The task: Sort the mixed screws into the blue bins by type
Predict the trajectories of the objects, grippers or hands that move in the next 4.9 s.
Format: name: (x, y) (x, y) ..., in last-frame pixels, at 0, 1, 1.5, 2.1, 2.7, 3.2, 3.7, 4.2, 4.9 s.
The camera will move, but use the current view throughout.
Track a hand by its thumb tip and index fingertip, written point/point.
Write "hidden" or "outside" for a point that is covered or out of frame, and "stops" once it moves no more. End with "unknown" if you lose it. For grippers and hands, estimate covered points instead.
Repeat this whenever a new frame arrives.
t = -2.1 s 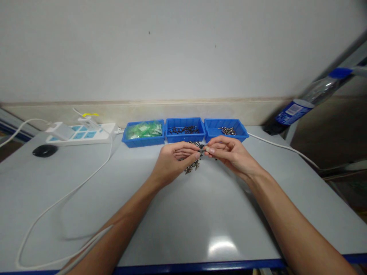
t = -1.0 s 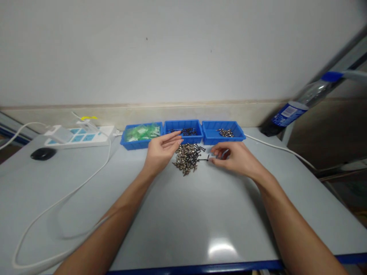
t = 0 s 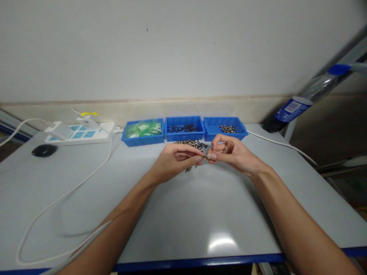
left hand: (203, 159)/(204, 156) (193, 149)/(195, 144) (202, 159)/(200, 156) (186, 133)/(181, 124) (187, 143)/(188, 142) (200, 156)/(202, 149) (202, 152)/(199, 151) (187, 139)/(187, 131) (191, 149)/(194, 147)
right hand: (210, 157)/(215, 151) (207, 157)/(211, 154) (205, 156)/(217, 149) (206, 152)/(204, 147) (208, 151)/(204, 151) (209, 152)/(215, 143) (205, 152)/(210, 144) (208, 149)/(202, 148) (208, 148)/(202, 144)

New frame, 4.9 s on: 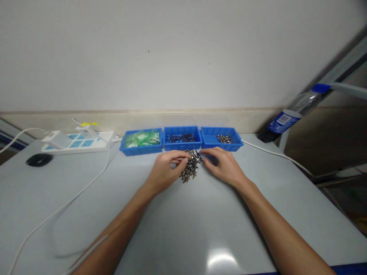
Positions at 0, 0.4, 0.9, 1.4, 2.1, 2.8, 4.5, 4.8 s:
black screw: hidden (202, 157) (202, 154) (194, 156) hidden hidden hidden hidden
left hand: (188, 160)/(192, 157) (188, 161)/(194, 160) (189, 162)/(194, 158) (194, 158)/(194, 155) (184, 156)/(188, 152) (186, 150)/(185, 142) (187, 144)/(183, 143) (184, 151)/(190, 148)
right hand: (205, 159)/(199, 154) (206, 157)/(201, 155) (206, 156)/(205, 148) (204, 156)/(202, 147) (201, 161)/(198, 155) (207, 164)/(209, 159) (198, 151)/(197, 153) (199, 157)/(194, 154)

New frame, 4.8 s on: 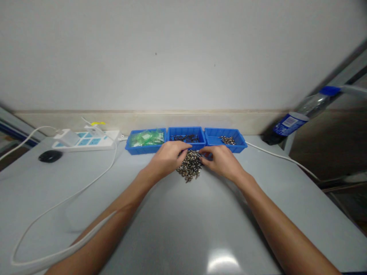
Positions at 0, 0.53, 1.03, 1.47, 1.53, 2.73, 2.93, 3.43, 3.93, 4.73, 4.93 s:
silver screw: hidden hidden hidden hidden hidden hidden hidden hidden (191, 161) (194, 162) (196, 150)
right hand: (202, 158)/(198, 154) (210, 162)/(203, 158) (207, 160)/(201, 153) (203, 160)/(201, 149) (202, 160)/(200, 149) (210, 170)/(202, 164) (209, 168)/(202, 165) (209, 170)/(202, 166) (208, 171)/(204, 168) (197, 163)/(197, 160) (199, 151)/(198, 144)

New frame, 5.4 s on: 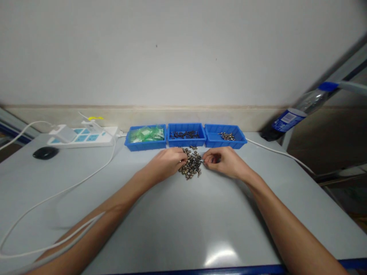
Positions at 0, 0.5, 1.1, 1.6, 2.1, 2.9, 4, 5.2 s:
silver screw: hidden (195, 160) (204, 132) hidden hidden hidden hidden hidden
left hand: (184, 162)/(185, 165) (193, 162)/(196, 163) (185, 161)/(184, 164) (184, 160)/(184, 163) (184, 158)/(185, 161) (183, 159)/(183, 163) (185, 160)/(187, 159) (188, 160)/(189, 158)
right hand: (207, 164)/(202, 163) (203, 164)/(203, 159) (204, 133)/(206, 131) (200, 147)/(201, 147) (193, 164)/(190, 159) (200, 142)/(198, 138) (205, 144)/(204, 141) (193, 156)/(193, 154)

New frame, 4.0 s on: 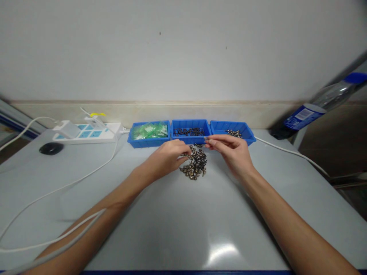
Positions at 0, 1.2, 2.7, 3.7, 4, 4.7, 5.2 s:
right hand: (211, 142)/(210, 138) (198, 154)/(198, 152) (203, 156)/(200, 153) (209, 143)/(205, 141) (201, 161)/(197, 155) (209, 139)/(208, 124) (210, 141)/(207, 131)

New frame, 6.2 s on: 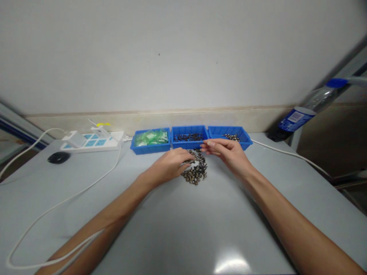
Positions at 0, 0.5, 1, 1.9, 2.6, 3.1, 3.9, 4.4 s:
silver screw: hidden hidden hidden hidden (199, 156) (204, 150) hidden hidden
left hand: (191, 164)/(196, 161) (187, 164)/(193, 166) (189, 161)/(195, 160) (191, 167)/(191, 172) (196, 157)/(188, 153) (195, 157)/(192, 154) (192, 162)/(193, 164) (199, 161)/(200, 161)
right hand: (207, 144)/(203, 143) (207, 144)/(204, 139) (207, 145)/(205, 143) (207, 144)/(203, 135) (203, 156)/(200, 154) (205, 150)/(202, 151) (202, 160)/(200, 160) (202, 154)/(205, 150)

